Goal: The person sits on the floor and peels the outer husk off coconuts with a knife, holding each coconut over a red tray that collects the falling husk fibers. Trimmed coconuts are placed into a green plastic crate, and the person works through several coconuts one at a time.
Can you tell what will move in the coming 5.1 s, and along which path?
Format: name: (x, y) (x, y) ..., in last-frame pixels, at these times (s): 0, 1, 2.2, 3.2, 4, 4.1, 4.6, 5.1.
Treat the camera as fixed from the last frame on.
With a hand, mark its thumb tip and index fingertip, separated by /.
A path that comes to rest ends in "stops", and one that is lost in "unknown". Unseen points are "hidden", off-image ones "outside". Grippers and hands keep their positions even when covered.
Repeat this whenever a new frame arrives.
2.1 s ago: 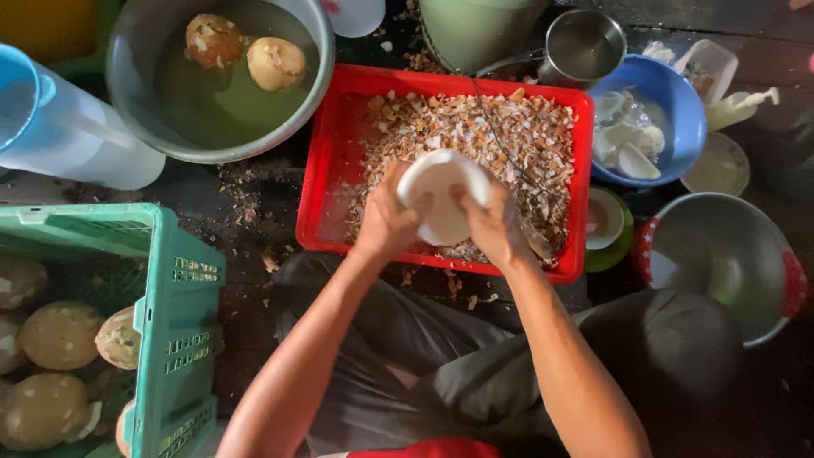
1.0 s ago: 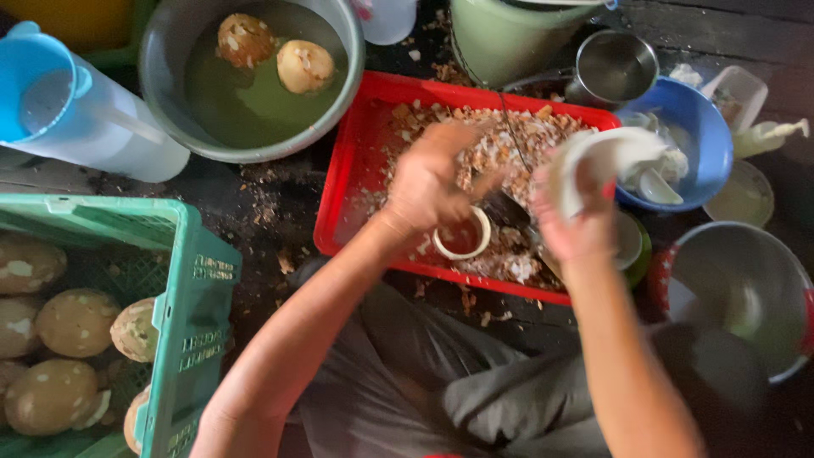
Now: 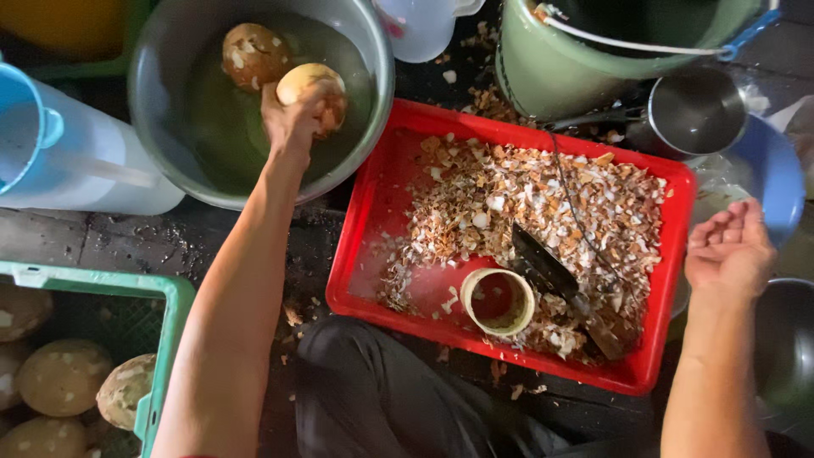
pale tan coconut: (313, 97) (501, 319) (501, 300) (492, 297) (486, 305) (484, 304) (494, 299) (484, 309)
large knife with wooden handle: (566, 286) (554, 289) (546, 351) (535, 346) (583, 316) (583, 313) (531, 353) (551, 336)
left hand: (320, 85)/(294, 79) (520, 372)/(515, 299) (538, 362)/(483, 275) (522, 344)/(490, 280) (513, 347)/(479, 281) (514, 347)/(481, 280) (521, 351)/(487, 282) (514, 350)/(485, 284)
right hand: (758, 205)/(746, 207) (565, 326)/(586, 289) (560, 371)/(572, 359) (543, 366)/(560, 354) (581, 329)/(591, 330) (590, 332)/(597, 331) (543, 369)/(563, 360) (568, 355)/(572, 351)

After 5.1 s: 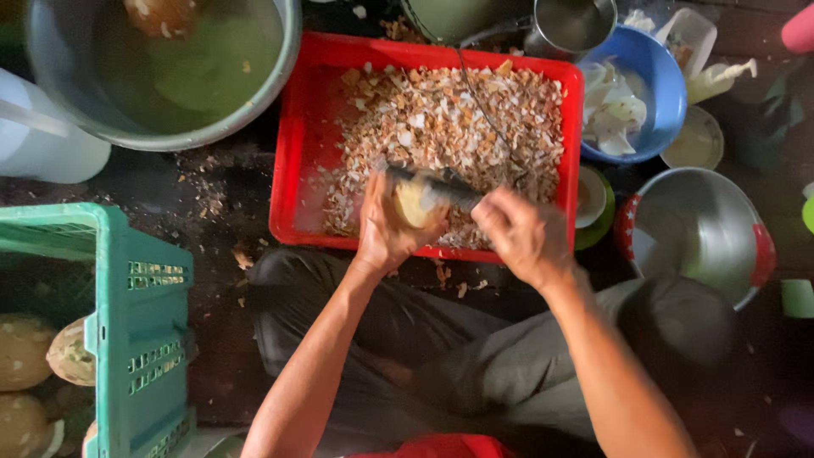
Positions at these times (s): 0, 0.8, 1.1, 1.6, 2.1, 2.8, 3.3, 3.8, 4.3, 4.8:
large knife with wooden handle: (468, 198) (446, 205) (508, 182) (442, 213) (527, 148) (462, 195) (464, 197) (457, 211) (485, 196) (432, 220)
left hand: (443, 224)/(409, 167) (447, 220)/(418, 179) (438, 227)/(399, 174) (437, 220)/(397, 172) (434, 220)/(394, 170) (434, 220)/(393, 171) (433, 227)/(381, 160) (435, 224)/(390, 175) (428, 237)/(376, 158) (426, 237)/(383, 167)
right hand: (482, 208)/(489, 211) (453, 216)/(467, 216) (507, 188)/(520, 186) (448, 223)/(467, 211) (523, 160)/(534, 166) (480, 217)/(482, 220) (481, 222)/(486, 227) (472, 225)/(476, 231) (491, 208)/(488, 225) (443, 232)/(457, 226)

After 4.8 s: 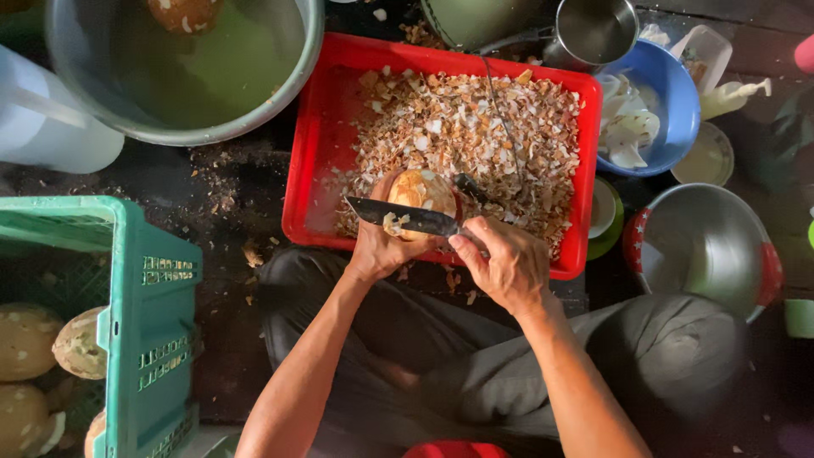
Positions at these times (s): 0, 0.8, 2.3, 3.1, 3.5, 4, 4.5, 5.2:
pale tan coconut: (422, 201) (414, 203) (396, 199) (402, 195) (416, 198) (438, 202) (412, 207) (402, 206)
large knife with wooden handle: (445, 225) (468, 201) (447, 195) (456, 203) (480, 195) (577, 136) (547, 157) (547, 157)
left hand: (438, 242)/(397, 170) (432, 239)/(401, 170) (421, 227)/(373, 171) (428, 226)/(384, 167) (431, 226)/(388, 167) (453, 242)/(419, 161) (427, 241)/(388, 169) (422, 243)/(377, 174)
right hand: (456, 238)/(470, 232) (480, 211)/(494, 217) (468, 215)/(474, 219) (473, 210)/(485, 209) (483, 212)/(489, 214) (569, 162)/(587, 147) (501, 231)/(510, 184) (483, 207)/(486, 187)

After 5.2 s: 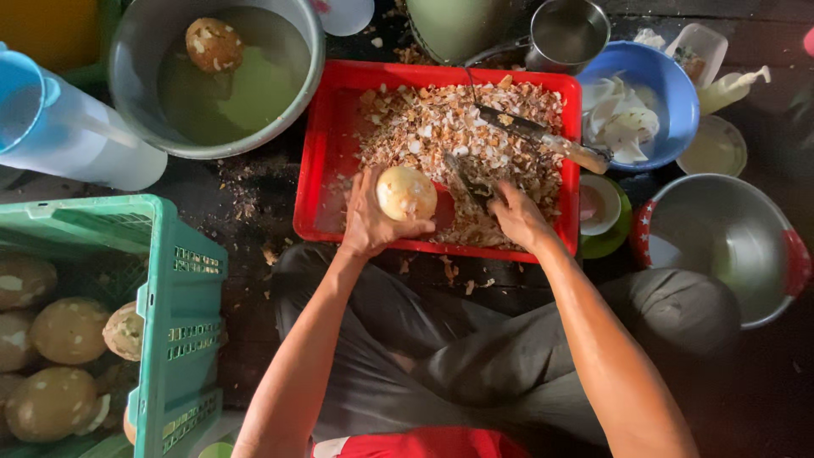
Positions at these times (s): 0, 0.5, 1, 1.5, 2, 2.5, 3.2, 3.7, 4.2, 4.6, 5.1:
pale tan coconut: (406, 196) (408, 196) (403, 204) (405, 200) (406, 205) (402, 206) (412, 196) (424, 202) (420, 203) (418, 198) (427, 199)
small thin dark knife: (476, 188) (436, 166) (396, 172) (419, 170) (435, 169) (441, 169) (448, 170) (449, 168) (450, 161) (444, 166) (454, 162)
left hand: (427, 230)/(381, 167) (427, 229)/(390, 169) (430, 216)/(399, 172) (435, 218)/(399, 180) (422, 238)/(400, 174) (421, 235)/(408, 185) (436, 224)/(398, 171) (440, 230)/(414, 174) (438, 236)/(421, 174) (447, 221)/(410, 173) (444, 233)/(417, 172)
right hand: (491, 201)/(493, 182) (443, 184)/(450, 175) (421, 181)/(421, 187) (425, 199)/(424, 198) (434, 182)/(436, 190) (388, 194)/(398, 190) (447, 181)/(440, 191) (433, 187)/(431, 187) (442, 183)/(439, 187) (443, 194)/(441, 198) (437, 187)/(434, 190)

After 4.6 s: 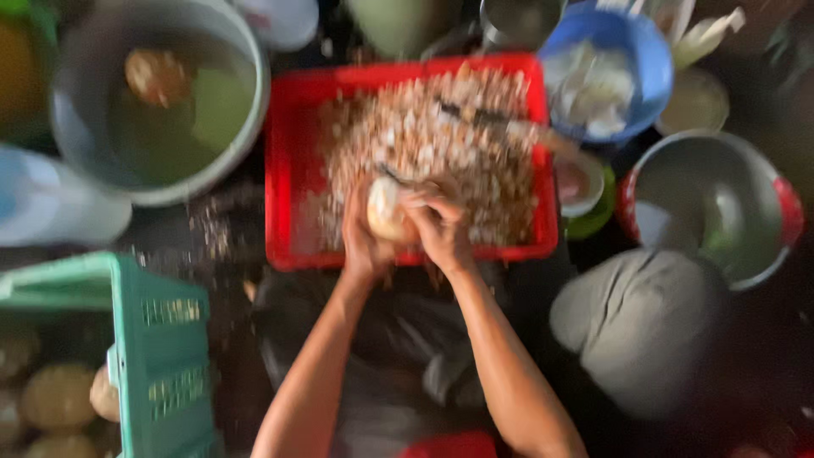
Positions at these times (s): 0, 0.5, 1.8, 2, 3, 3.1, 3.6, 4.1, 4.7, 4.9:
pale tan coconut: (390, 209) (400, 208) (398, 207) (399, 210) (400, 211) (396, 218) (407, 208) (408, 205) (403, 210) (401, 206)
small thin dark knife: (399, 181) (406, 174) (437, 171) (441, 170) (388, 188) (382, 191) (416, 166) (418, 167) (403, 175) (405, 174)
left hand: (424, 229)/(378, 183) (423, 240)/(386, 181) (428, 234)/(380, 180) (430, 241)/(368, 183) (422, 241)/(391, 183) (421, 237)/(391, 187) (423, 232)/(374, 180) (431, 227)/(397, 180) (425, 231)/(400, 187) (432, 228)/(393, 178)
right hand: (417, 200)/(416, 204) (408, 194)/(406, 198) (418, 190)/(421, 193) (440, 194)/(438, 202) (403, 187)/(408, 192) (396, 198)/(399, 194) (418, 186)/(418, 183) (422, 190)/(421, 188) (419, 187)/(419, 186) (421, 195)/(420, 195)

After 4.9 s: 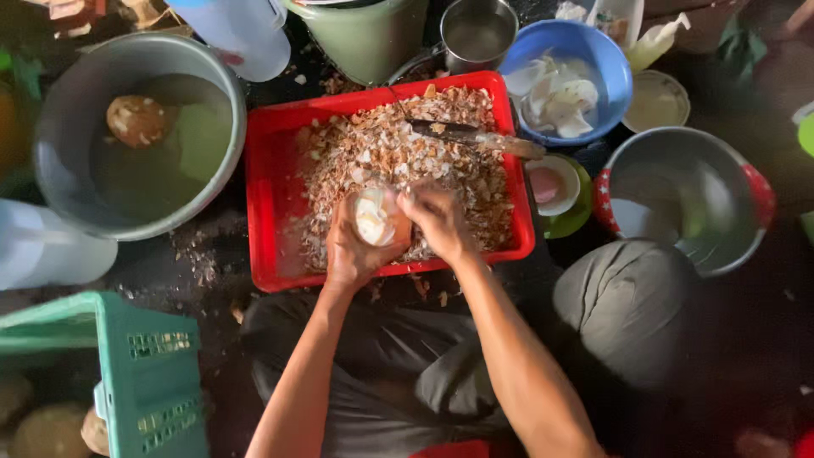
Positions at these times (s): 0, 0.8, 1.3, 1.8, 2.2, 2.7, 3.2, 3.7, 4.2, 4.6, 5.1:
pale tan coconut: (379, 218) (371, 210) (370, 215) (370, 212) (368, 212) (377, 209) (378, 211) (389, 205) (386, 208) (380, 206) (389, 220)
small thin dark knife: (382, 186) (388, 180) (345, 192) hidden hidden hidden hidden hidden hidden hidden hidden
left hand: (410, 236)/(370, 191) (395, 212)/(351, 184) (396, 219)/(359, 190) (388, 229)/(342, 170) (393, 222)/(353, 186) (401, 227)/(345, 183) (398, 225)/(358, 183) (404, 225)/(366, 169) (409, 220)/(357, 178) (402, 220)/(365, 182) (409, 244)/(360, 208)
right hand: (399, 205)/(398, 205) (395, 199)/(391, 194) (362, 201)/(365, 196) (405, 194)/(400, 203) (377, 188)/(376, 187) (399, 199)/(396, 204) (385, 193)/(385, 201) (404, 189)/(400, 186) (411, 197)/(409, 209) (386, 180)/(383, 183) (412, 210)/(410, 206)

